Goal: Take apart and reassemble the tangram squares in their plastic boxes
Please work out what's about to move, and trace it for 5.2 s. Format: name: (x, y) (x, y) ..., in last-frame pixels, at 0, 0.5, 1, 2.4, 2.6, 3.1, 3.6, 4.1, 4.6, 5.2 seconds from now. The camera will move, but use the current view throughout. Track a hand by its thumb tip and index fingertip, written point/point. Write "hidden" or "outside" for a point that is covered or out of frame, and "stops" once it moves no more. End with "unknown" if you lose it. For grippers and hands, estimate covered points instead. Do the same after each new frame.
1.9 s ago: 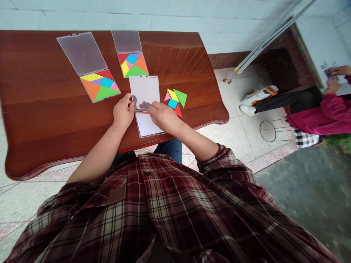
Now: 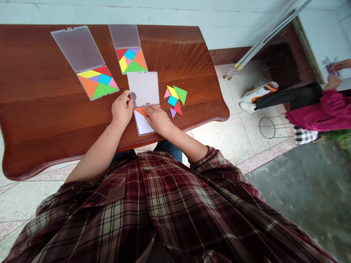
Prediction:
large green triangle piece: (182, 94) (182, 94) (182, 94) (182, 94) (182, 93) (182, 97) (154, 115) (142, 113) (145, 121) (144, 120)
right hand: (149, 116)/(146, 113) (158, 113)/(152, 110) (181, 106)/(178, 104) (172, 98)/(173, 94) (179, 97)/(182, 89) (181, 97)/(187, 94) (155, 110)/(155, 109) (147, 113)/(143, 113) (149, 115)/(150, 116) (156, 117)/(151, 116)

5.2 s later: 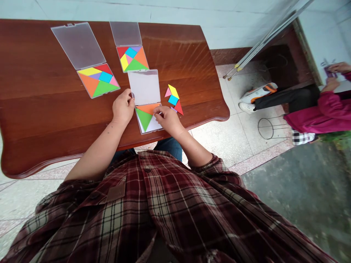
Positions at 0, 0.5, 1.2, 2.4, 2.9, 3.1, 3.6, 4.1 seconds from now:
red triangle piece: (179, 107) (179, 107) (179, 107) (179, 104) (178, 108) (183, 103) (167, 115) (163, 116)
right hand: (156, 116)/(151, 114) (147, 125)/(145, 120) (145, 127)/(143, 120) (174, 107)/(179, 104) (177, 105)/(180, 106) (185, 105)/(185, 105) (167, 112)/(172, 114) (163, 115)/(169, 117)

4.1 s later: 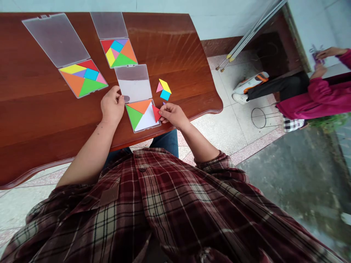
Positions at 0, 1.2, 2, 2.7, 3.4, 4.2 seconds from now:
red triangle piece: (156, 113) (154, 121) stops
yellow parallelogram piece: (165, 86) (165, 86) (165, 86) (165, 86) (167, 84) (148, 118)
right hand: (156, 112)/(161, 113) (158, 119)/(162, 122) (159, 120)/(152, 120) (170, 96)/(169, 95) (163, 86)/(168, 84) (150, 117)/(146, 118)

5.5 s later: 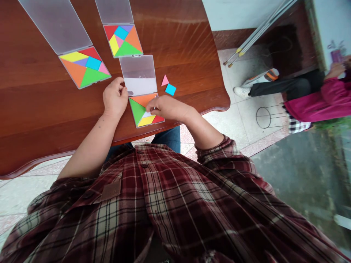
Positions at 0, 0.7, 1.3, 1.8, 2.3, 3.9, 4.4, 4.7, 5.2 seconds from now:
blue square piece: (171, 90) (171, 90) (171, 90) (157, 104) (155, 109) stops
right hand: (153, 111)/(147, 115) (163, 96)/(157, 97) (169, 95)/(172, 89) (157, 101)/(157, 101) (159, 105)/(156, 104) (167, 94)/(162, 92) (163, 79)/(166, 79) (159, 82)/(162, 79) (163, 81)/(163, 81)

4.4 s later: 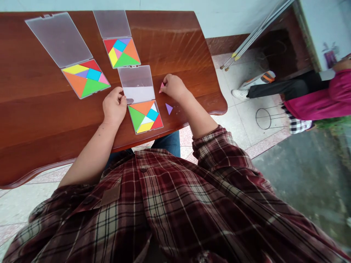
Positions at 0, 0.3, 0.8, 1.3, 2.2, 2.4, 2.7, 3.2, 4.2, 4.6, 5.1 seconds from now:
small pink triangle piece: (162, 87) (162, 87) (161, 89) (155, 102) (154, 107) stops
small purple triangle piece: (169, 109) (169, 109) (169, 109) (169, 109) (169, 109) (169, 109) (169, 109) (169, 107) (145, 120) stops
right hand: (161, 86)/(164, 86) (157, 89)/(160, 86) (161, 88)/(161, 88) (155, 105)/(154, 103) (158, 110)/(154, 108) (158, 110)/(154, 108) (163, 105)/(160, 103) (167, 112)/(169, 106) (149, 118)/(144, 120) (150, 116)/(146, 118) (150, 129)/(146, 126)

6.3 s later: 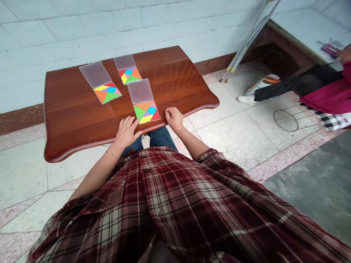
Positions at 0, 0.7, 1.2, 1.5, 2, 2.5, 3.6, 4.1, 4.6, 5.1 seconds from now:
large orange triangle piece: (144, 106) (144, 106) (144, 106) (144, 106) (154, 97) (158, 88) (159, 82) stops
large green triangle piece: (139, 113) (139, 113) (139, 113) (139, 112) (149, 101) (153, 94) (155, 88) stops
red triangle piece: (156, 116) (156, 116) (156, 116) (155, 115) (162, 108) (167, 100) (169, 92) stops
yellow parallelogram piece: (146, 119) (146, 119) (146, 119) (147, 119) (155, 110) (158, 102) (160, 94) stops
blue square piece: (151, 110) (151, 110) (151, 110) (151, 110) (160, 102) (164, 94) (165, 87) stops
small pink triangle piece: (154, 105) (154, 105) (154, 105) (153, 104) (163, 96) (167, 89) (168, 82) stops
small purple triangle piece: (147, 115) (147, 115) (147, 115) (147, 114) (156, 106) (160, 97) (161, 89) stops
clear hinged plastic tangram box: (143, 102) (143, 102) (143, 102) (143, 101) (154, 92) (158, 84) (159, 78) stops
clear plastic box with complete tangram: (101, 83) (101, 83) (101, 83) (101, 83) (101, 83) (101, 83) hidden (135, 106) stops
left hand: (142, 131)/(140, 121) (141, 130)/(138, 122) (140, 130)/(139, 125) (142, 127)/(140, 121) (150, 117)/(149, 112) (137, 104)/(137, 98) unknown
right hand: (167, 112)/(164, 114) (166, 113)/(163, 114) (163, 113)/(161, 112) (160, 113)/(157, 113) (166, 108)/(165, 108) (164, 108)/(165, 104) (162, 106)/(159, 106) (144, 123)/(142, 119) (144, 129)/(145, 123) (144, 128)/(145, 123)

